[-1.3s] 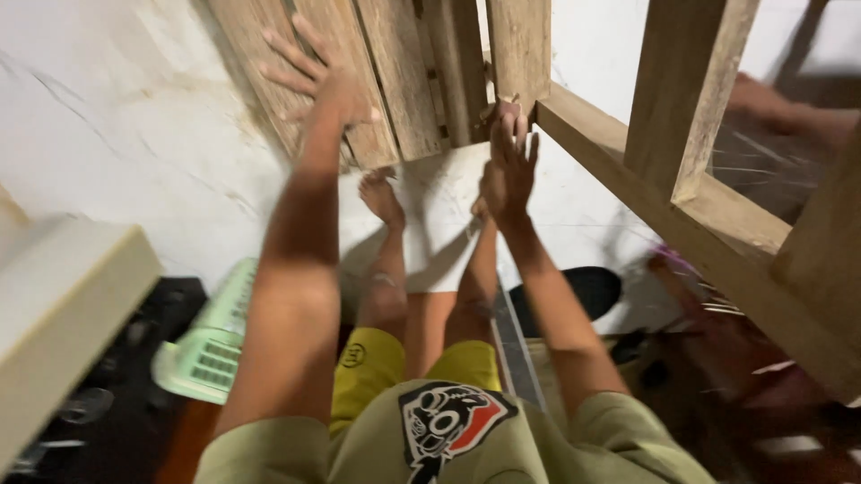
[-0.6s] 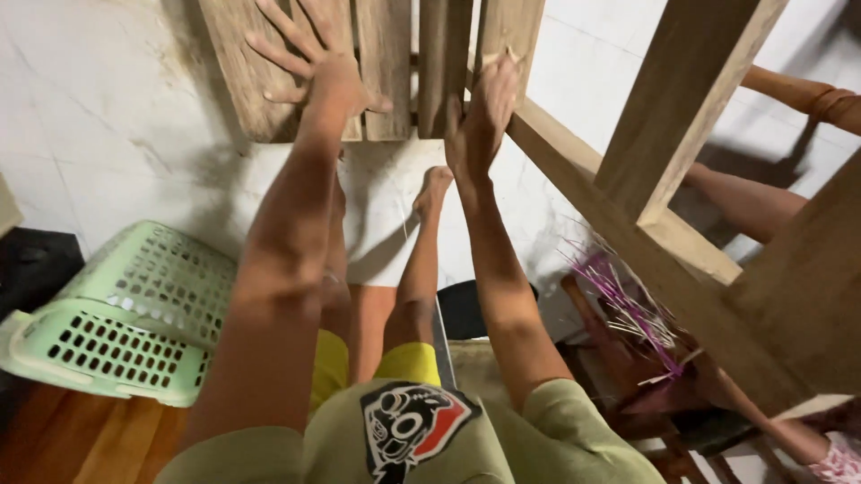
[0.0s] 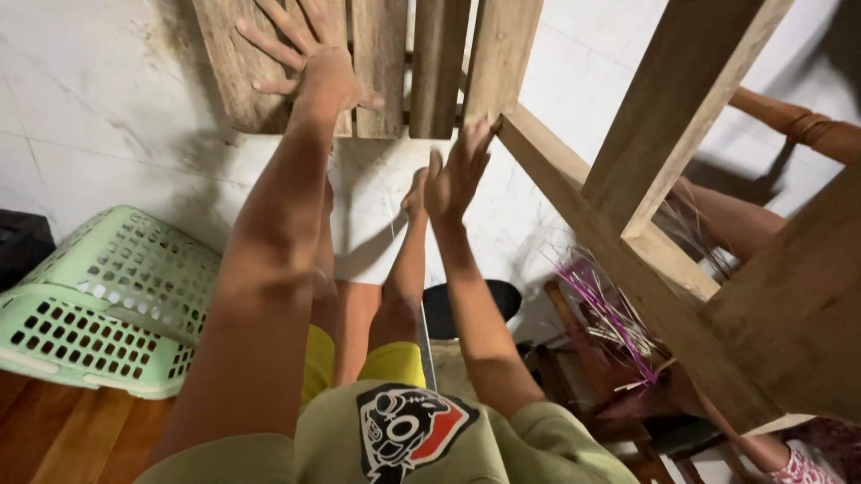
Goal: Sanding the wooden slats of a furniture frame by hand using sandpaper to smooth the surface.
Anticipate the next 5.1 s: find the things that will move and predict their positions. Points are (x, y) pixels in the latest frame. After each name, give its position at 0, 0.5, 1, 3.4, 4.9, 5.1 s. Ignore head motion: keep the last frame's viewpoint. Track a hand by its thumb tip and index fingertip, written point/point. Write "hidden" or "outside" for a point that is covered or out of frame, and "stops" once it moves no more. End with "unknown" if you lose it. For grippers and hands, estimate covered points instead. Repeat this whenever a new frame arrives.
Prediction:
small piece of sandpaper: (483, 125) (496, 67) hidden hidden hidden hidden
left hand: (390, 99)/outside (390, 95)/outside (376, 100)/outside (376, 99)/(351, 96) (391, 90)/outside (387, 94)/outside
right hand: (437, 149)/(470, 126) (455, 99)/(487, 69) outside unknown

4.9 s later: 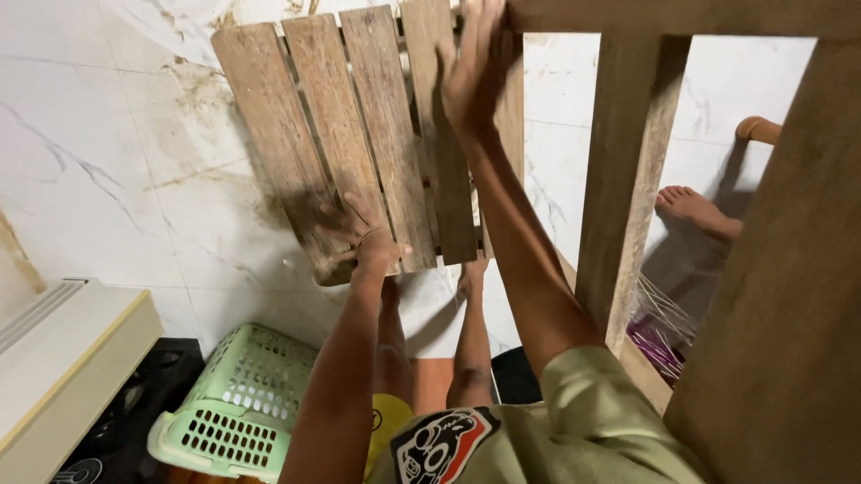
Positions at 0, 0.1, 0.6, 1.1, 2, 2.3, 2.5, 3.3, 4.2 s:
right hand: (435, 41)/(473, 10) (434, 20)/(473, 13) (448, 56)/(483, 23) (427, 41)/(461, 14) unknown

